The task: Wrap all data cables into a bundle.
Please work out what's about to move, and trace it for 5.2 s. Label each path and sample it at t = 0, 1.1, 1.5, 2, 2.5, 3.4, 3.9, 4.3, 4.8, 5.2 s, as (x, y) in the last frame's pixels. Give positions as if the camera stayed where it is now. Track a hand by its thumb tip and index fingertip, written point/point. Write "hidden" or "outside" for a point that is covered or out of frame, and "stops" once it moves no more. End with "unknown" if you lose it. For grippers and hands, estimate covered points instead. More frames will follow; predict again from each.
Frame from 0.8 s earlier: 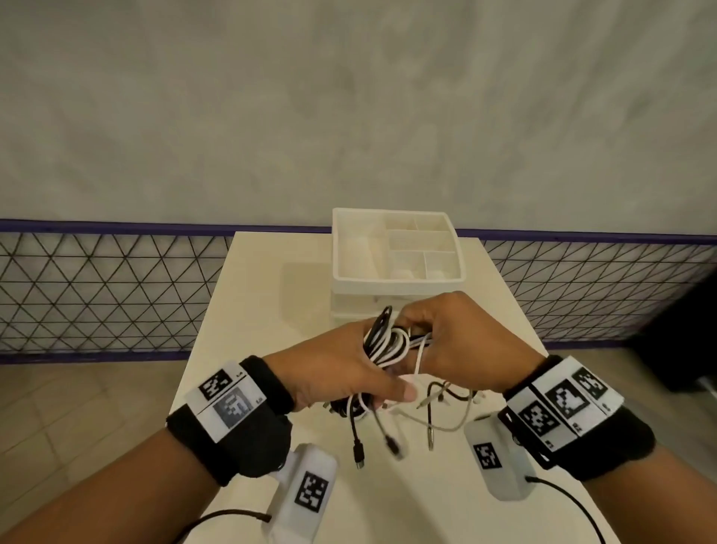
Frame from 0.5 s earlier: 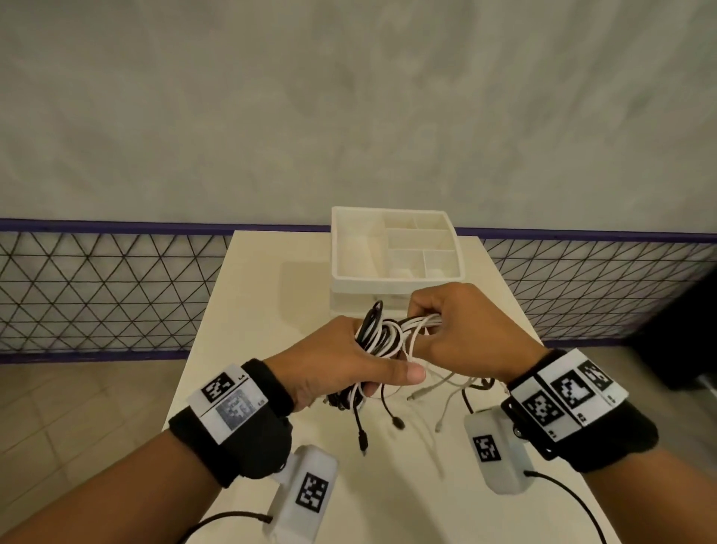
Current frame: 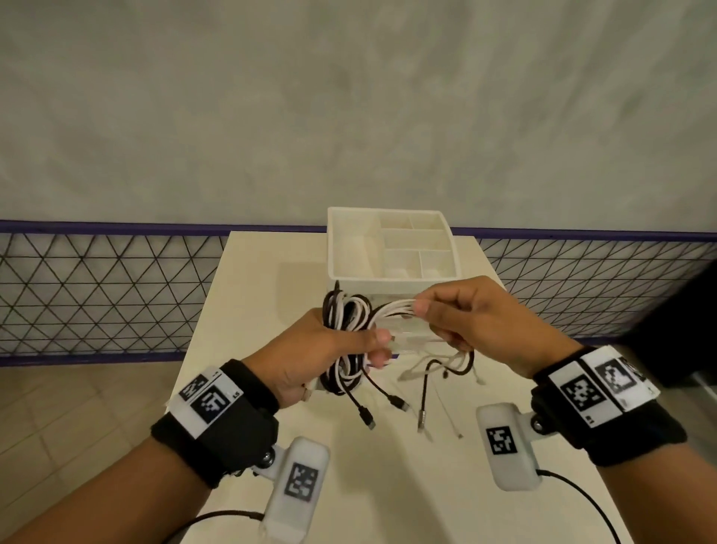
bundle of black and white data cables: (347, 337) (325, 329) (362, 373) (350, 338) (357, 319) (361, 345) (371, 317) (370, 310) (379, 322) (387, 332)
left hand: (388, 334)/(393, 336) (372, 306)/(351, 321) (408, 395)/(415, 386) (394, 332)/(387, 344) (395, 305)/(403, 307) (399, 315)/(393, 344) (403, 327)/(408, 314) (409, 318)/(409, 304) (408, 316)/(409, 296) (413, 312)/(395, 263)
right hand: (413, 306)/(408, 323) (374, 394)/(383, 409) (385, 406)/(379, 395) (419, 301)/(407, 314) (384, 346)/(364, 320) (397, 355)/(387, 335) (371, 364)/(365, 307) (368, 357)/(354, 310) (370, 359)/(359, 323) (380, 366)/(374, 344)

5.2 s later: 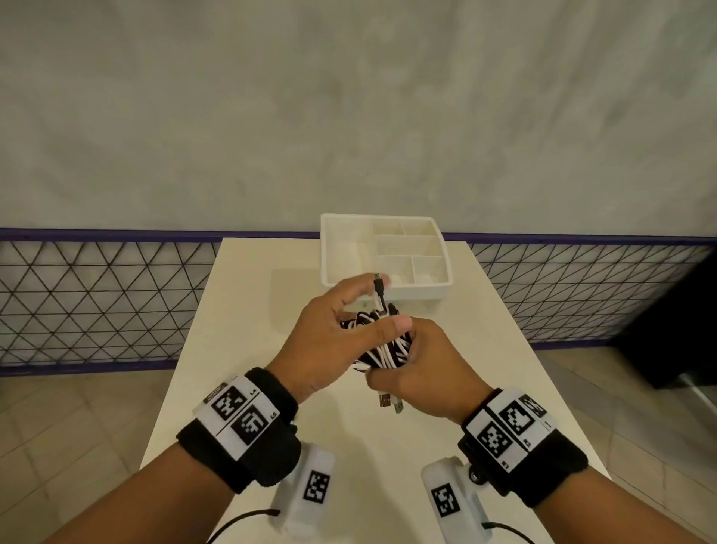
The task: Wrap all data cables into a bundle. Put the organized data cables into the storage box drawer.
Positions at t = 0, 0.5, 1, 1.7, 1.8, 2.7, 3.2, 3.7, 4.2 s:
bundle of black and white data cables: (380, 339) (386, 319) (424, 337) (411, 331) (408, 333) (411, 319) (371, 342) (384, 343) (381, 343)
left hand: (405, 319)/(388, 270) (401, 296)/(397, 295) (359, 352)/(361, 353) (401, 354)/(424, 336) (403, 355)/(423, 342) (380, 364)/(384, 369) (359, 342)/(364, 331) (373, 352)/(369, 345) (368, 338)/(364, 331)
right hand: (373, 372)/(367, 351) (370, 352)/(373, 311) (414, 364)/(414, 347) (397, 360)/(400, 334) (396, 360)/(399, 336) (404, 346)/(407, 323) (386, 363)/(369, 332) (375, 364)/(377, 341) (372, 372)/(375, 341)

